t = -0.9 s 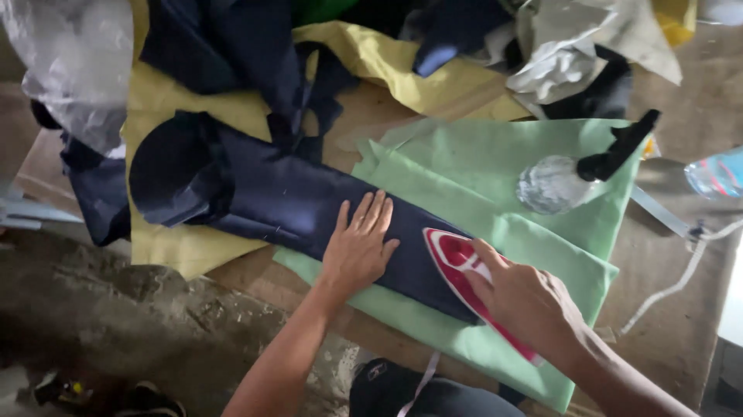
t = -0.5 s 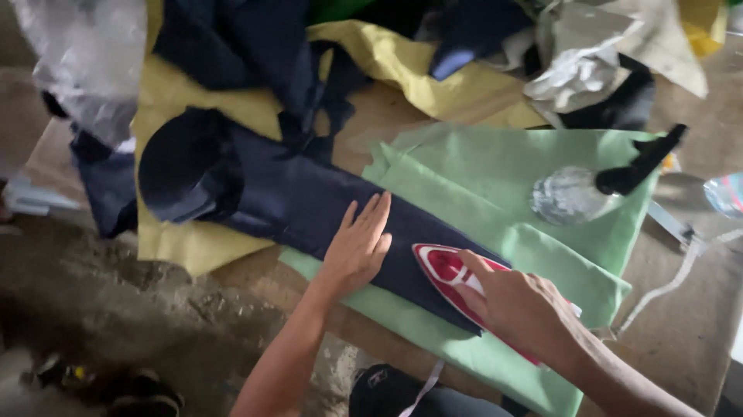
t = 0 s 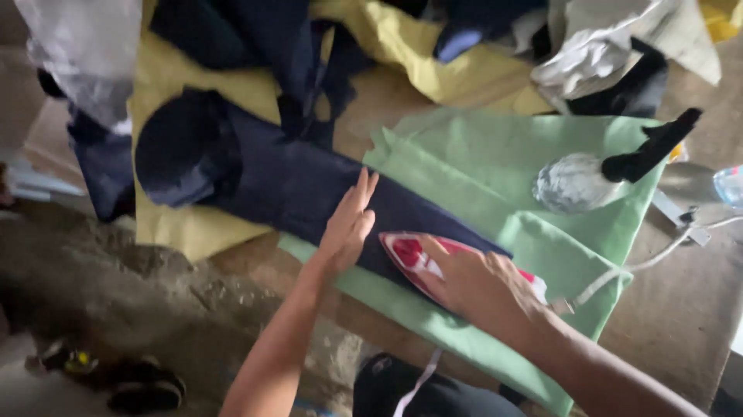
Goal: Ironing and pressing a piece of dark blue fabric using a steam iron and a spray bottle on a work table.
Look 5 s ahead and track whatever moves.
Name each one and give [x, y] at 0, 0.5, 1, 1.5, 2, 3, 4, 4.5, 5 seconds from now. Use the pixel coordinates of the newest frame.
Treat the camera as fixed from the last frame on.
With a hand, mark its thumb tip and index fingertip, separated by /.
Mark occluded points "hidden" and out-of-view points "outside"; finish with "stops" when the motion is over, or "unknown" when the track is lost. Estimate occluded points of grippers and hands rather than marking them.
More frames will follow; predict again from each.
red and white steam iron: [460, 276] [571, 346] [527, 288] [520, 284] [608, 316] [584, 308] [441, 286] [487, 317] [561, 325]
dark blue fabric sleeve: [306, 192] [306, 192] [306, 192] [306, 192] [318, 207] [330, 191] [304, 170] [311, 176] [247, 68]
left hand: [369, 211]/[365, 171] [463, 282]/[472, 233] [454, 290]/[451, 245] [448, 288]/[441, 247] [339, 167]/[336, 162] [297, 236]/[293, 215] [296, 218]/[267, 204] [277, 176]/[276, 182] [117, 39]/outside
right hand: [421, 271]/[422, 247] [569, 330]/[565, 298] [504, 270]/[508, 246] [492, 264]/[496, 242] [527, 273]/[535, 249] [592, 309]/[611, 267] [409, 272]/[429, 248] [470, 304]/[492, 272] [564, 299]/[576, 287]

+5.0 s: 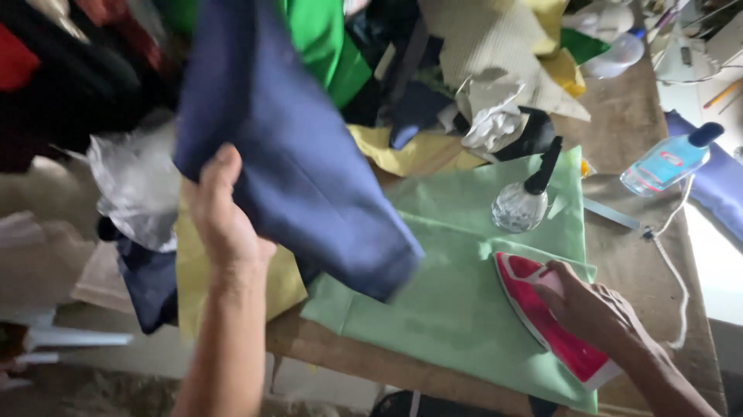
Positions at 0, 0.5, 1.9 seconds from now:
red and white steam iron: [555, 317] [560, 293] [560, 293]
dark blue fabric sleeve: [284, 162] outside [684, 203]
right hand: [537, 284]/[547, 276] [452, 244]/[432, 218] outside

